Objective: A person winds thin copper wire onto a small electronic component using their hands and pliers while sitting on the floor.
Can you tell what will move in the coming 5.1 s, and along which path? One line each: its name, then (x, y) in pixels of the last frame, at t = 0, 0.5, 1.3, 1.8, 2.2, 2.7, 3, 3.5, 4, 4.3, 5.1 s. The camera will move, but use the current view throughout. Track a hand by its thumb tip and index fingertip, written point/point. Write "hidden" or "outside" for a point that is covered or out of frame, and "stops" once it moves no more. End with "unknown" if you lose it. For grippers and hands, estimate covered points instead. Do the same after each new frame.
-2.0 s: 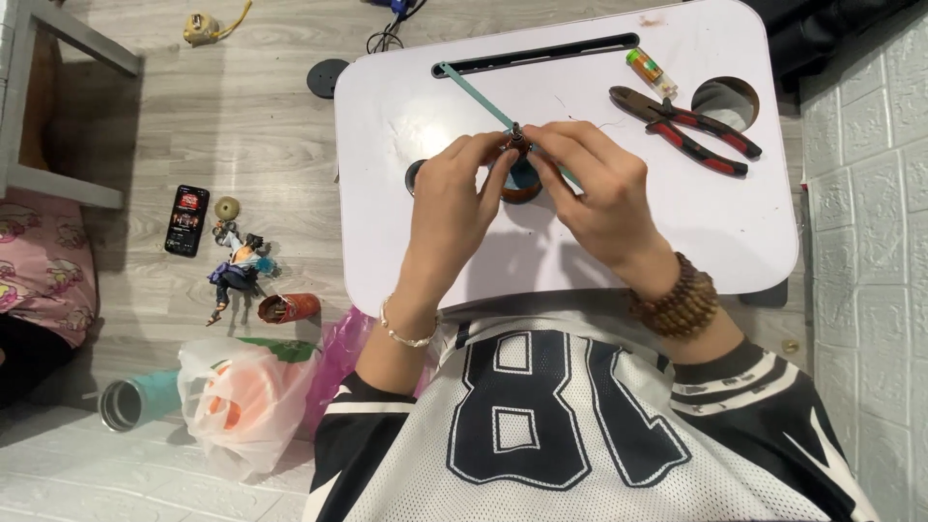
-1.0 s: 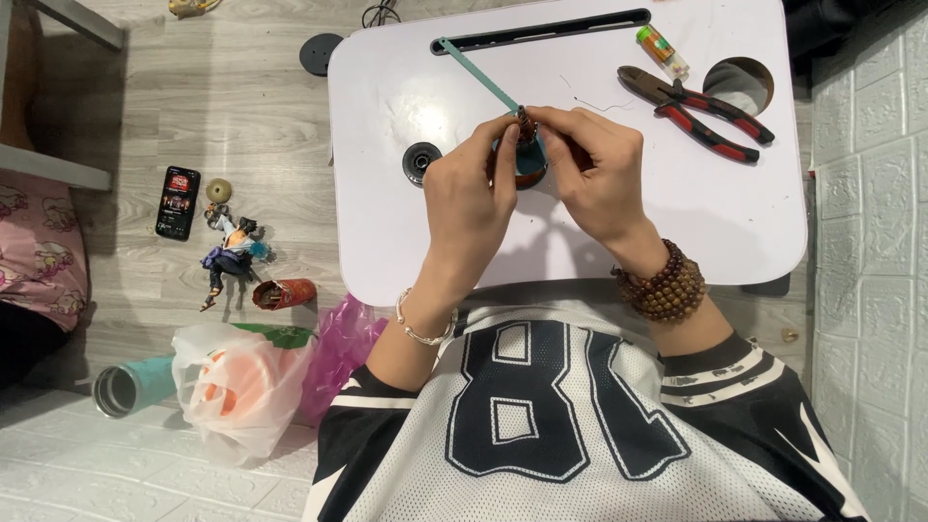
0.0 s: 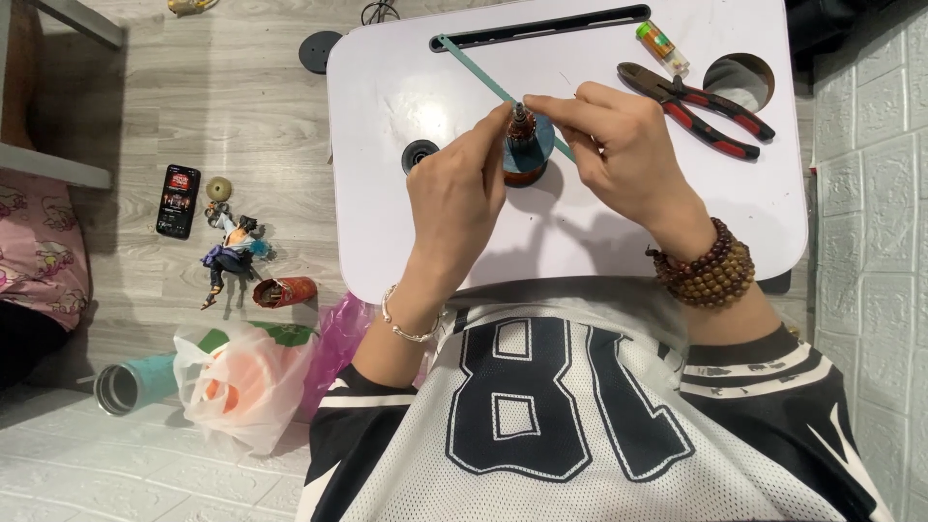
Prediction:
thin copper wire strand: (521, 107) (534, 114) (522, 131) (521, 127) (521, 125) (522, 126) (524, 127) (530, 129) stops
left hand: (495, 138)/(505, 109) (470, 142)/(474, 146) (547, 193)/(553, 183) (591, 164)/(580, 157) (632, 172)/(623, 165) (642, 169)/(639, 169) (648, 183)/(649, 179) (662, 202)/(661, 214) (686, 209)/(678, 218) (693, 219)/(685, 228) (707, 221)/(696, 221)
right hand: (566, 117)/(528, 99) (604, 112)/(598, 106) (507, 192)/(506, 213) (452, 193)/(535, 173) (437, 194)/(418, 177) (421, 187)/(399, 166) (417, 187)/(394, 167) (407, 188)/(385, 173) (404, 192)/(380, 174) (403, 196)/(379, 175) (394, 211)/(375, 194)

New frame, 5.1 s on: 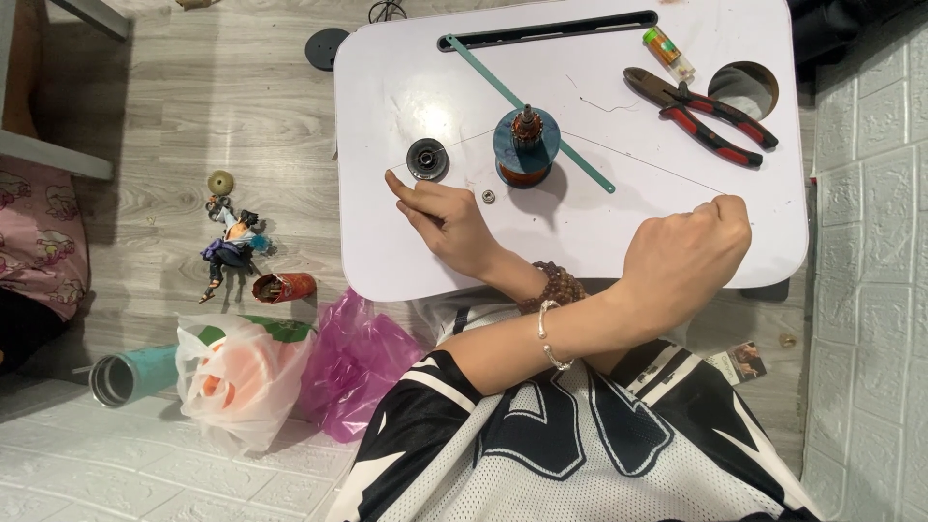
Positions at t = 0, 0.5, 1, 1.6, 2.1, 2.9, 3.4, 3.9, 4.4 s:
thin copper wire strand: (548, 126) (547, 127) (563, 121) (565, 111) (551, 110) (545, 120) (534, 121) (530, 115) (528, 116)
left hand: (717, 221)/(706, 220) (721, 223)/(709, 227) (725, 229)/(698, 227) (482, 174)/(482, 149) (513, 118)/(517, 111) (492, 136)/(499, 123) (556, 153)/(557, 132) (550, 139)/(523, 171) (604, 142)/(600, 123)
right hand: (404, 204)/(386, 185) (401, 205)/(378, 188) (400, 228)/(378, 218) (564, 315)/(545, 311) (578, 116)/(569, 96) (601, 142)/(588, 131) (525, 178)/(530, 184) (495, 183)/(503, 181) (453, 175)/(443, 163)

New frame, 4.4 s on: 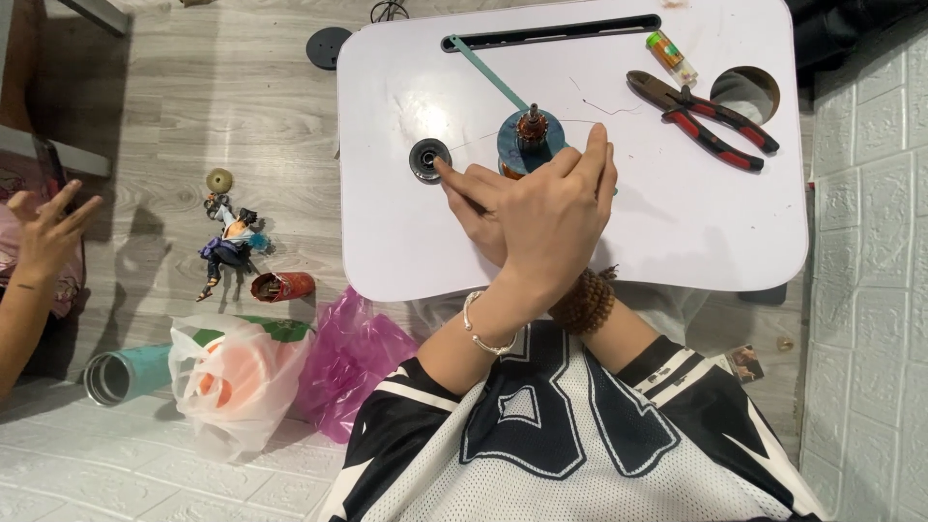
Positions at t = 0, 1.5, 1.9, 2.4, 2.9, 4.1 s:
thin copper wire strand: (531, 123) (535, 128) (540, 129) (573, 116) (578, 103) (556, 131)
left hand: (606, 151)/(602, 131) (668, 193)/(658, 186) (691, 209)/(680, 201) (707, 223)/(677, 206) (524, 212)/(524, 165) (540, 203)/(563, 185)
right hand: (454, 181)/(445, 169) (406, 195)/(387, 177) (402, 194)/(383, 179) (385, 226)/(367, 212) (526, 371)/(512, 362) (582, 173)/(569, 167)

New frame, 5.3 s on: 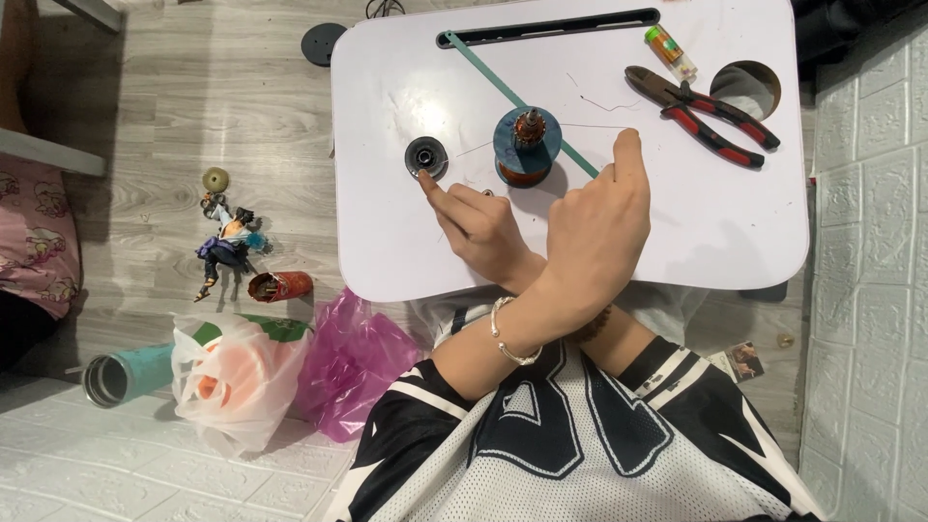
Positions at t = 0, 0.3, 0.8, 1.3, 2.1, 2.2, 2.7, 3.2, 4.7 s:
thin copper wire strand: (531, 125) (531, 128) (529, 128) (532, 129) (539, 131) (539, 130) (542, 131) (567, 113) (542, 109)
left hand: (619, 187)/(622, 145) (625, 187)/(627, 150) (636, 195)/(637, 157) (654, 207)/(656, 168) (678, 222)/(675, 191) (680, 224)/(679, 194) (690, 234)/(690, 202) (679, 247)/(648, 201) (534, 106)/(544, 88)
right hand: (437, 198)/(416, 176) (425, 207)/(401, 185) (417, 217)/(391, 197) (411, 222)/(383, 199) (409, 229)/(381, 205) (409, 229)/(381, 205) (408, 231)/(380, 208) (425, 245)/(413, 205) (552, 114)/(545, 110)

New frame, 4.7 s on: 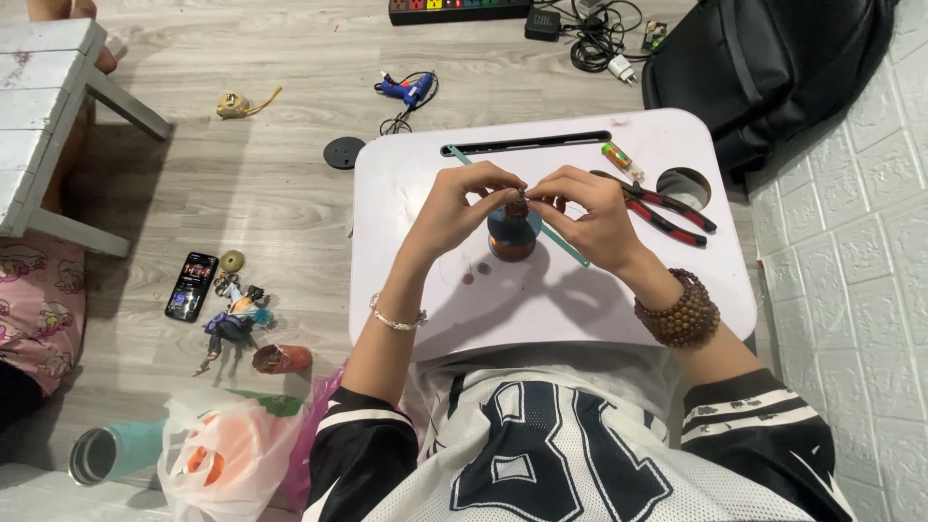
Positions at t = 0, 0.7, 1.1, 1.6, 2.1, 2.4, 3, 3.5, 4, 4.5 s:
thin copper wire strand: (525, 196) (519, 196) (520, 204) (516, 206) (517, 215) (519, 223) (520, 222) (526, 206) (522, 202) (518, 200)
left hand: (519, 195)/(526, 182) (511, 206)/(513, 192) (511, 216)/(510, 204) (507, 212)/(505, 205) (496, 232)/(497, 227) (489, 250)/(494, 243) (481, 250)/(489, 246) (500, 218)/(508, 213) (505, 212)/(510, 207) (489, 199)/(494, 197)
right hand: (533, 201)/(528, 197) (530, 200)/(526, 191) (528, 204)/(525, 196) (526, 213)/(523, 197) (540, 226)/(536, 211) (554, 253)/(546, 236) (565, 256)/(560, 231) (546, 234)/(549, 202) (548, 217)/(539, 197) (546, 219)/(537, 201)

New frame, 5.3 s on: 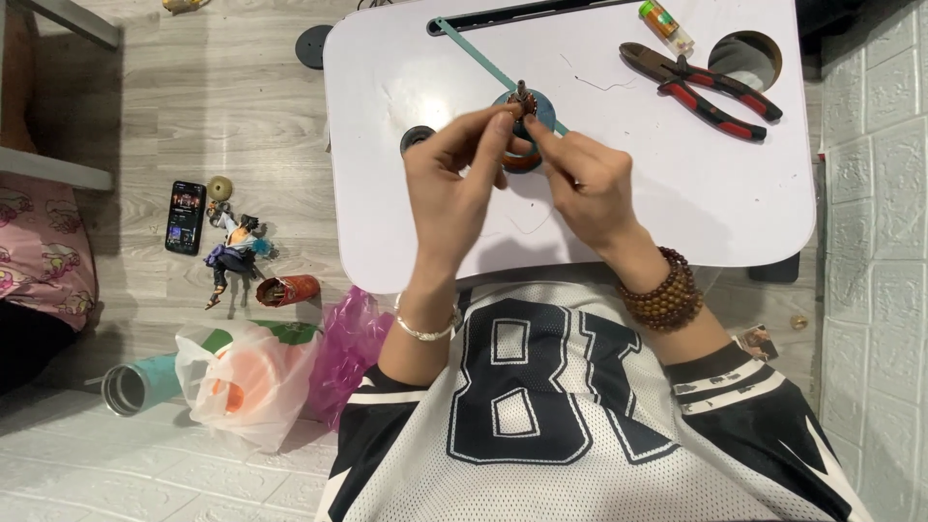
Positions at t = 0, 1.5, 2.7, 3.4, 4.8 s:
thin copper wire strand: (523, 116) (560, 121) (540, 101) (549, 106) (524, 118)
left hand: (509, 123)/(519, 107) (523, 223)/(523, 195) (526, 116)/(532, 110) (515, 113)/(521, 105) (524, 119)/(526, 116)
right hand: (550, 143)/(524, 128) (526, 248)/(519, 239) (562, 111)/(548, 104) (573, 108)/(560, 105) (512, 135)/(507, 121)

